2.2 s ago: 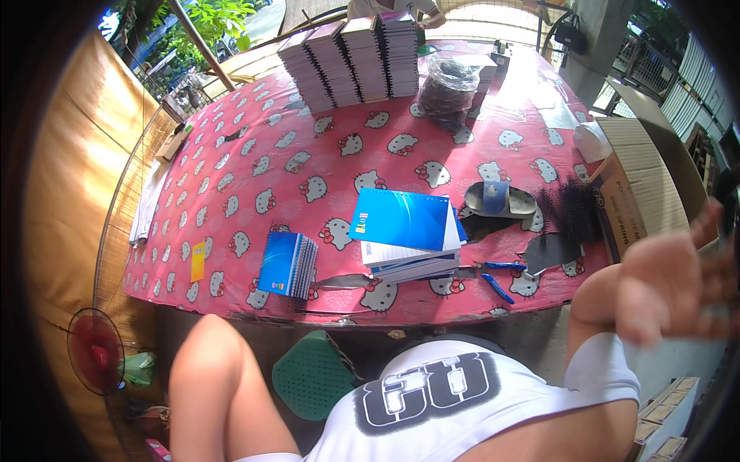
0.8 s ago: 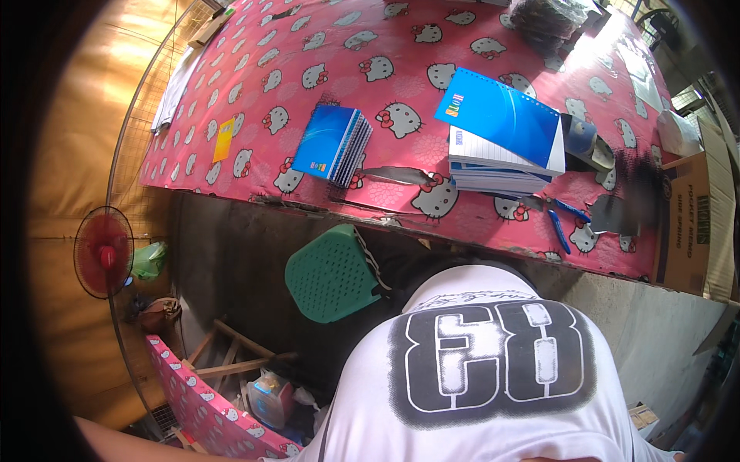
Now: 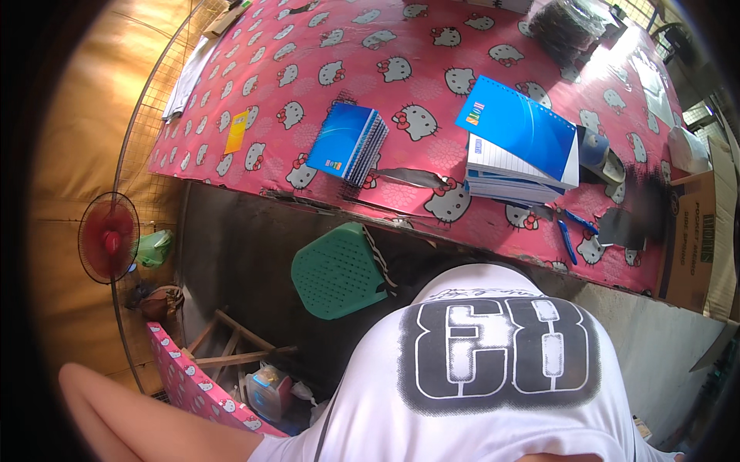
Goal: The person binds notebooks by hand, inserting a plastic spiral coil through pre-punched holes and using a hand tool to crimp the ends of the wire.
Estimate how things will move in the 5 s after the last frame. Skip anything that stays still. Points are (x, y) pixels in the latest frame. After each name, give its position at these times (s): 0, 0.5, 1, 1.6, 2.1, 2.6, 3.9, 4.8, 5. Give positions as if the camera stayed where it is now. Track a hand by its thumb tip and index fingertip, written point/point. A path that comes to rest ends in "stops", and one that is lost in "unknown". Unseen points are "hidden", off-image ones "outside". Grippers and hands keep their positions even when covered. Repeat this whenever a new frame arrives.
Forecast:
blue notebook: (519, 131) (519, 131) (519, 131) (519, 131) (515, 132) (559, 98) (553, 147) (566, 148) (558, 142)
blue-strapped slide sandal: (599, 155) (599, 155) (599, 155) (599, 155) (599, 155) (599, 155) (599, 155) (590, 149) (663, 126)
black spiral coil: hidden hidden hidden hidden hidden (651, 182) (616, 147) (615, 158) (631, 166)
left hand: (231, 154)/(235, 140) (247, 144)/(249, 134) (234, 139)/(234, 125) outside (535, 134)/(533, 118) (544, 97)/(555, 68) (550, 135)/(555, 107) (562, 138)/(565, 108) (572, 145)/(557, 116)
right hand: (508, 234)/(519, 192) (503, 238)/(512, 199) (498, 239)/(506, 201) (674, 231)/(690, 206) unknown

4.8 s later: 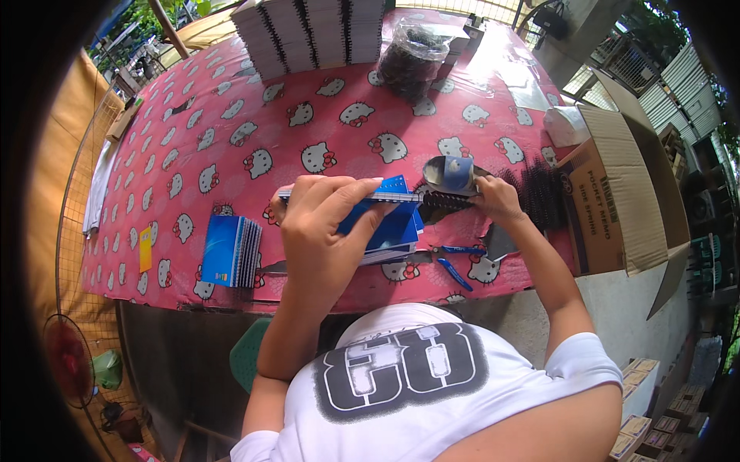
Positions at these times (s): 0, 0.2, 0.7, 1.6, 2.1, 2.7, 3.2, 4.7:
blue notebook: (376, 219) (367, 217) (365, 220) (350, 226) (354, 200) (376, 203) (190, 262) (222, 253)
blue notebook: (395, 188) (395, 188) (395, 188) (395, 188) (395, 188) (395, 188) (395, 188) (362, 223)
blue-strapped slide sandal: (453, 176) (500, 132) (486, 127) (425, 134) (449, 180) stops
blue-handled pliers: (452, 260) (452, 260) (452, 260) (452, 260) (456, 257) (414, 275) (448, 255) (454, 258)
black spiral coil: (439, 200) (462, 198) (426, 185) (381, 198) (387, 201) (405, 201) (197, 250) hidden
left hand: (378, 206)/(367, 179) (391, 207)/(363, 190) (363, 198)/(341, 166) (303, 197)/(299, 178) (378, 244)/(366, 235) (378, 243)/(377, 238) (179, 205)/(184, 208) (356, 211)/(364, 186)
right hand: (472, 200)/(479, 177) (483, 156)/(478, 127) (445, 153)/(433, 129) (462, 143)/(459, 127) (454, 267)/(461, 243) (430, 273)/(404, 264) (449, 259)/(454, 242) (455, 202)/(450, 177)

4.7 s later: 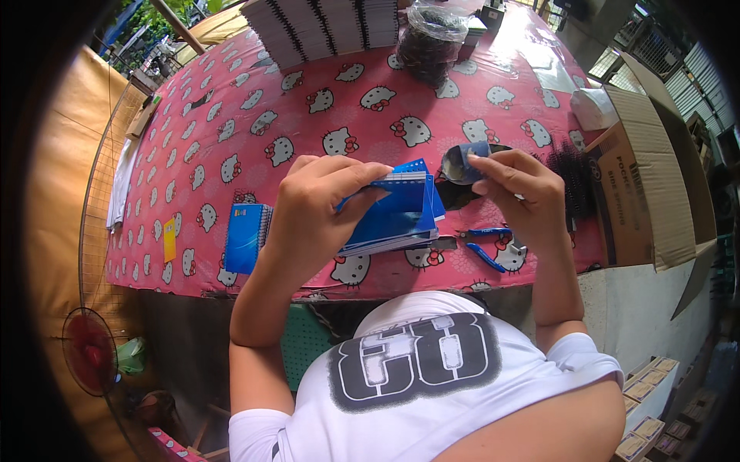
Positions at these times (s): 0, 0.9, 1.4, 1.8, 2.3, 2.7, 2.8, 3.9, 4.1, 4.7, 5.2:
blue notebook: (382, 208) (389, 211) (388, 212) (384, 215) (387, 218) (394, 208) (395, 205) (382, 212) (383, 216) (371, 193) (381, 197)
blue-strapped slide sandal: (468, 163) (468, 163) (468, 163) (468, 163) (474, 132) (464, 129) (436, 109) (379, 123) (388, 125) (458, 157) (458, 157)
blue-handled pliers: (480, 243) (480, 243) (480, 243) (480, 243) (480, 243) (480, 243) (480, 243) (480, 243) (480, 243) (475, 244) (432, 258)
black spiral coil: (491, 176) (454, 179) (431, 179) (409, 188) (469, 205) (460, 176) (465, 174) (408, 178) (410, 182) (404, 195) (417, 199)
left hand: (376, 195)/(384, 170) (381, 199)/(393, 169) (380, 200)/(394, 168) (382, 201)/(392, 173) (383, 211)/(371, 187) (389, 185)/(378, 158) (390, 185)/(377, 155) (335, 199)/(317, 171) (336, 202)/(318, 175) (399, 237)/(389, 226) (403, 238)/(396, 233)
right hand: (480, 186)/(475, 160) (437, 187)/(440, 170) (420, 193)/(429, 163) (416, 192)/(417, 173) (492, 157)/(496, 131) (477, 135)/(459, 103) (470, 129)/(450, 97) (422, 141)/(396, 104) (427, 132)/(414, 106) (476, 254)/(479, 228) (445, 275)/(431, 258)

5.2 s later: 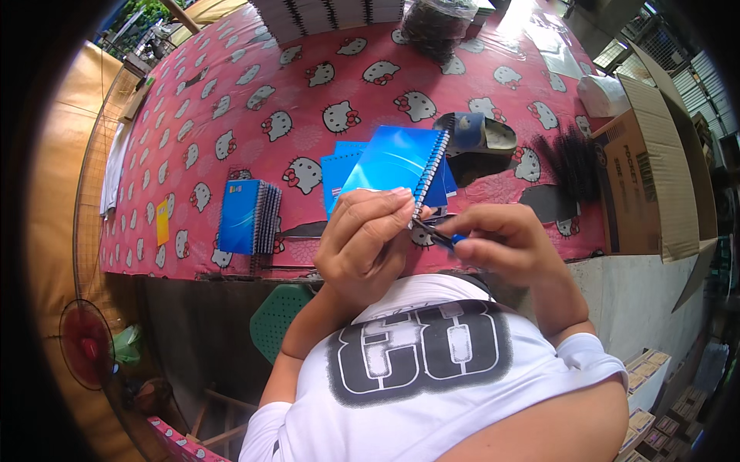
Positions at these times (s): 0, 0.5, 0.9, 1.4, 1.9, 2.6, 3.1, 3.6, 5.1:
blue notebook: (393, 169) (230, 215) stops
blue notebook: (336, 176) (336, 176) (336, 176) (336, 176) (389, 175) (389, 177) (394, 186) (399, 188) (404, 181)
blue-strapped slide sandal: (476, 135) (476, 135) (476, 135) (476, 135) (476, 135) (476, 135) (476, 135) (476, 135) (498, 108)
blue-handled pliers: (445, 237) (507, 195) (481, 219) stops
black spiral coil: (430, 173) (259, 215) hidden hidden hidden hidden hidden hidden hidden
black spiral coil: hidden hidden hidden (567, 145) (524, 131) (458, 245) (484, 149) (452, 152) (474, 160)
left hand: (413, 214)/(407, 208) (208, 235)/(214, 244) (214, 237)/(211, 231) (389, 140)/(392, 122) (406, 143)/(403, 140) (408, 174)/(404, 142) (410, 174)/(400, 149) (407, 169)/(398, 144) (423, 161)/(402, 136)
right hand: (457, 256)/(442, 237) (500, 198)/(510, 182) (494, 185)/(512, 171) (566, 147)/(572, 151) (522, 133)/(525, 122) (439, 269)/(429, 157) (462, 160)/(466, 137) (451, 173)/(453, 155) (488, 129)/(480, 101)

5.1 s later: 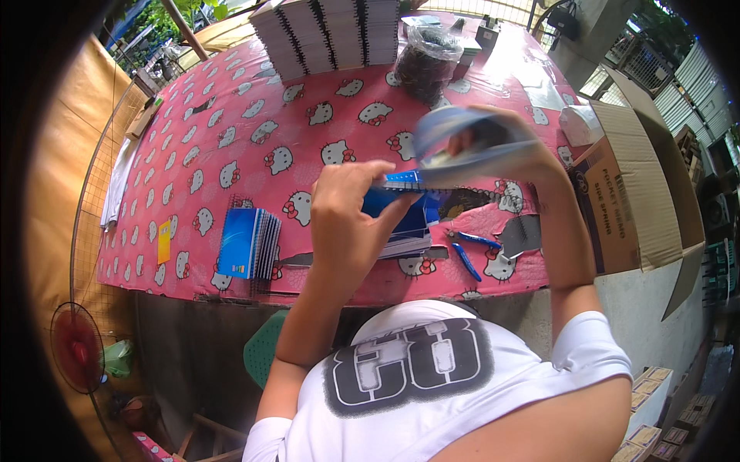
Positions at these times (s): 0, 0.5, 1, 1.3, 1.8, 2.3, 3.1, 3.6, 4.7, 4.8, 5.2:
blue notebook: (387, 208) (382, 207) (377, 210) (347, 187) (371, 208) (374, 225) (243, 245) stops
blue notebook: (384, 182) (384, 182) (384, 182) (384, 182) (384, 182) (384, 182) (384, 182) (375, 209) (394, 204) (393, 204) (402, 213)
blue-strapped slide sandal: (474, 144) (405, 132) (407, 128) (463, 177) (460, 181) (460, 181) (460, 181) (460, 181) hidden hidden (461, 153)
blue-handled pliers: (466, 247) (466, 247) (466, 247) (466, 247) (459, 260) (421, 280) (459, 258) stops
black spiral coil: (451, 192) (417, 179) (405, 181) (376, 163) (400, 206) (387, 214) (261, 242) hidden hidden hidden hidden
black spiral coil: hidden hidden hidden hidden hidden hidden hidden (518, 177) (440, 178) (424, 178) (466, 198)
left hand: (407, 195)/(388, 173) (372, 182)/(345, 163) (345, 202)/(327, 174) (364, 203)/(339, 193) (399, 243)/(387, 232) (363, 245)/(355, 239) (254, 210)/(262, 192) (390, 180)/(390, 168) (395, 185)/(391, 166) (394, 185)/(391, 167) (408, 194)/(391, 175)
right hand: (465, 165)/(456, 140) (438, 147)/(418, 114) (443, 137)/(436, 114) (474, 201)/(480, 175) (461, 276)/(470, 238) (440, 290)/(422, 269) (500, 194)/(512, 188) (514, 175)/(514, 165) (429, 183)/(434, 164) (425, 184)/(431, 162) (479, 181)/(481, 156)

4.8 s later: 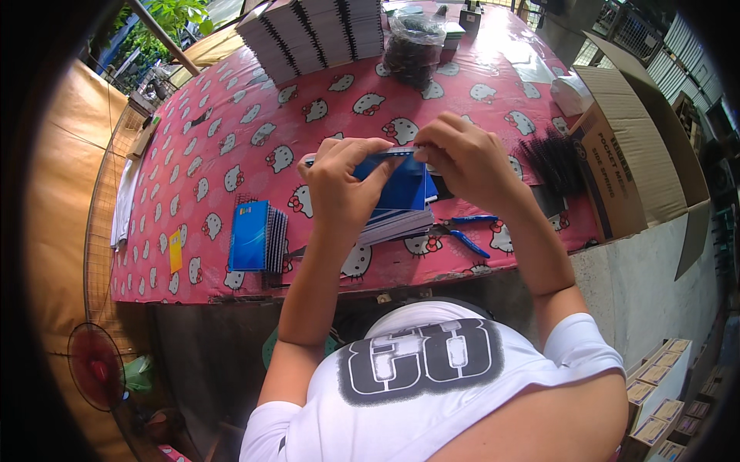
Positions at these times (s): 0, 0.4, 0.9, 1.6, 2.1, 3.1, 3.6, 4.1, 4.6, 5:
blue notebook: (387, 176) (396, 183) (395, 181) (387, 182) (356, 154) (364, 179) (254, 194) (242, 238) stops
blue-strapped slide sandal: hidden (456, 132) (428, 120) (382, 116) (466, 154) stops
blue-handled pliers: (464, 230) (464, 230) (464, 230) (464, 230) (464, 230) (429, 230) (448, 258) (470, 218) (472, 225) (472, 225)
black spiral coil: (416, 151) (459, 165) (436, 160) (407, 158) (359, 139) (391, 177) (285, 195) hidden hidden hidden
left hand: (388, 161)/(383, 144) (402, 167)/(384, 151) (403, 166)/(382, 148) (349, 173)/(330, 151) (345, 171)/(316, 166) (383, 213)/(376, 205) (219, 224)/(230, 238) (228, 253)/(218, 253) (265, 229)/(246, 205) (393, 166)/(388, 157)
right hand: (417, 156)/(421, 135) (477, 157)/(476, 133) (461, 141)/(446, 116) (421, 132)/(396, 106) (482, 175)/(495, 147) (424, 244)/(425, 210) (446, 273)/(438, 247) (470, 224)/(481, 197) (535, 150)/(541, 148) (544, 142)/(554, 136)

